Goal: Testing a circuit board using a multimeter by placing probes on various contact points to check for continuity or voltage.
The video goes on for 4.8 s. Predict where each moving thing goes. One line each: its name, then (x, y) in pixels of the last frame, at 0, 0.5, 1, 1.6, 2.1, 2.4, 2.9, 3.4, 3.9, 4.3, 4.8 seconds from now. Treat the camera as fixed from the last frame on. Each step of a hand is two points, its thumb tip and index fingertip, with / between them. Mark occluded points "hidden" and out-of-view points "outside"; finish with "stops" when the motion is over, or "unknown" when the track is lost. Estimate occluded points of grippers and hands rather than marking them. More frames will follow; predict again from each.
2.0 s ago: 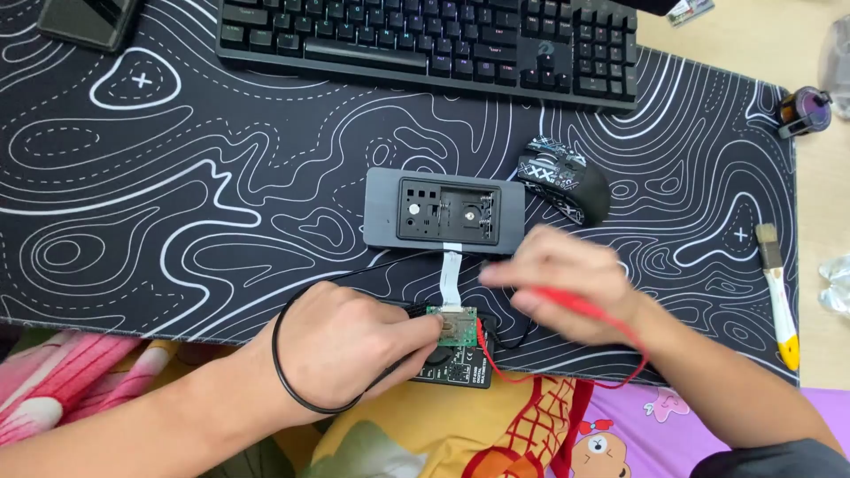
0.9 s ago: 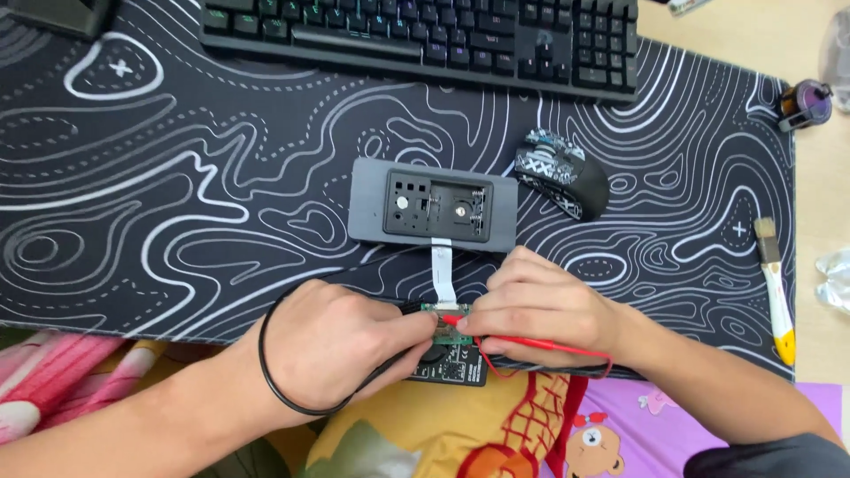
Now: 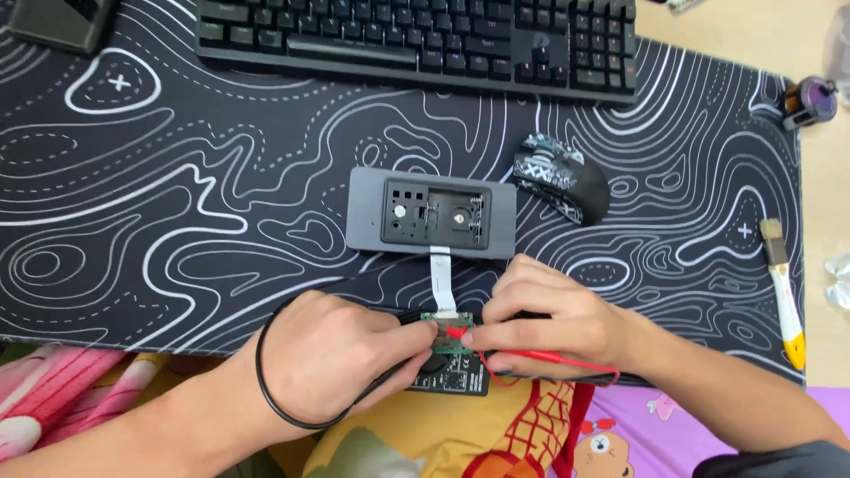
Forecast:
red multimeter probe: (502, 347) (499, 345) (497, 344) (499, 344) (580, 224) (565, 191) (559, 195) (568, 186) (564, 186) (563, 180) (565, 178)
right hand: (491, 366)/(467, 339) (485, 357)/(459, 337) (484, 356)/(458, 335) (486, 355)/(462, 335) (555, 229)/(531, 207) (543, 194)/(528, 176) (537, 201)/(524, 184) (552, 184)/(538, 175) (547, 183)/(534, 176) (543, 177)/(533, 170) (540, 177)/(536, 168)

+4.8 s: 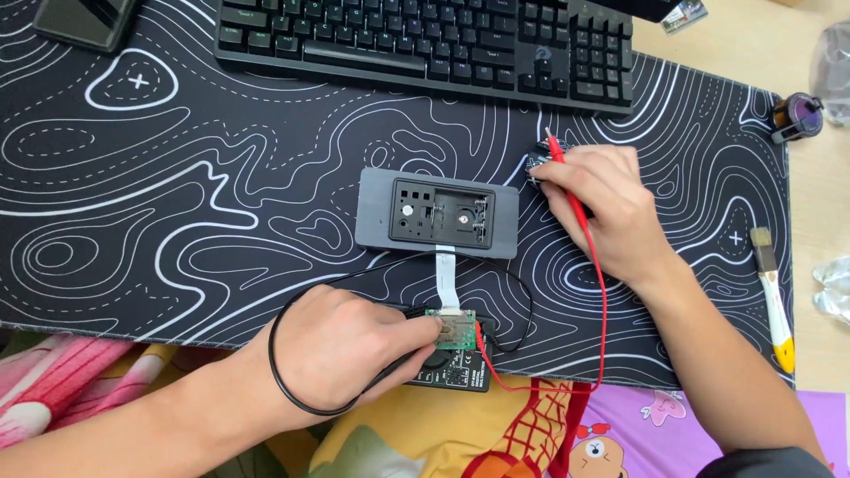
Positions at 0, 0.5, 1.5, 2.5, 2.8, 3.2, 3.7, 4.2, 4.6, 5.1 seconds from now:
red multimeter probe: (567, 185) (585, 168) (510, 333) (512, 330) (517, 332) (519, 334) (520, 331) (514, 341) stops
black multimeter probe: (389, 368) (392, 367) (393, 374) hidden hidden hidden (405, 355) (402, 355) (401, 357) (400, 366)
left hand: (427, 344)/(405, 346) (426, 342)/(400, 345) (430, 345)/(408, 348) (392, 362)/(433, 332) (402, 362)/(436, 333) (398, 372)/(438, 329) (431, 343)/(412, 350) (430, 342)/(409, 349) (428, 345)/(417, 344) (426, 347)/(408, 348)
right hand: (543, 183)/(539, 174) (553, 189)/(557, 159) (488, 348)/(479, 336) (498, 344)/(472, 329) (495, 346)/(475, 332) (499, 345)/(476, 328) (500, 341)/(479, 319) (494, 347)/(470, 327) (499, 340)/(473, 324) (494, 340)/(471, 320)

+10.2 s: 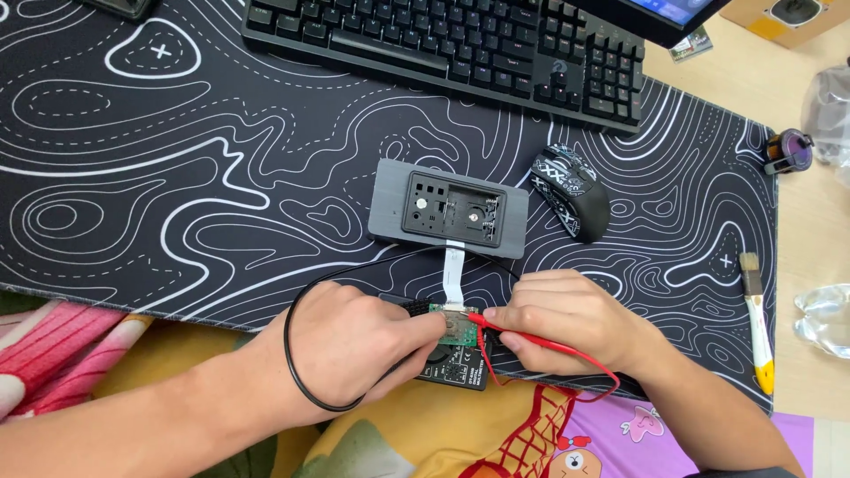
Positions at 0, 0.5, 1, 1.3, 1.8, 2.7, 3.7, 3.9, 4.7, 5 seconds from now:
red multimeter probe: (522, 336) (523, 336) (523, 334) (519, 337) (581, 207) (593, 172) (595, 174) (595, 175) stops
right hand: (502, 330)/(489, 320) (502, 329)/(490, 319) (498, 332)/(490, 320) (497, 333)/(486, 323) (548, 209)/(544, 189) (556, 204)/(556, 161) (564, 207)/(561, 170) (563, 206)/(562, 169) (559, 205)/(559, 170) (558, 204)/(555, 168)

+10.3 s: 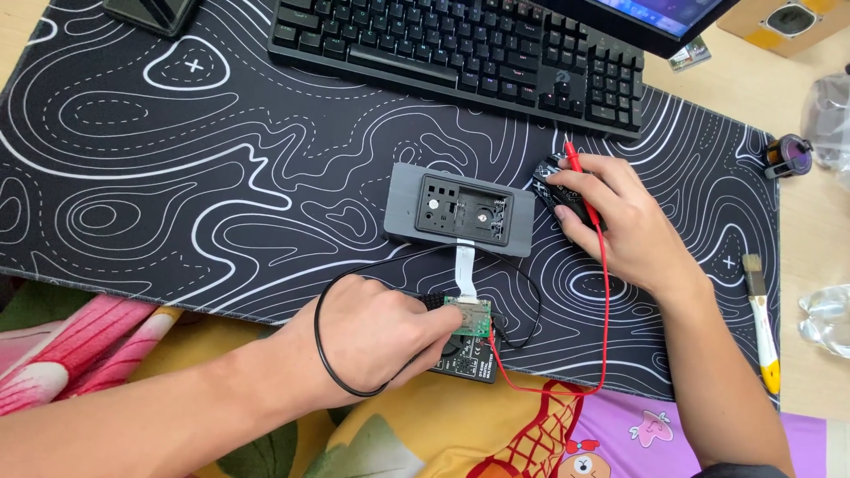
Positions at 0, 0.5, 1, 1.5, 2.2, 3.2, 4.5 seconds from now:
red multimeter probe: (583, 187) (584, 183) (590, 178) (540, 293) (516, 325) (517, 323) (538, 312)
black multimeter probe: (410, 360) (410, 360) (410, 360) (410, 361) (403, 370) hidden (388, 386)
left hand: (437, 330)/(422, 332) (437, 325)/(419, 332) (438, 328)/(417, 332) (439, 330)/(420, 332) (435, 339)/(427, 331) (415, 343)/(442, 317) (432, 340)/(439, 324)
right hand: (558, 211)/(552, 178) (560, 208)/(555, 174) (560, 204)/(560, 167) (528, 307)/(512, 279) (502, 333)/(485, 319) (504, 326)/(487, 315) (524, 320)/(502, 307)

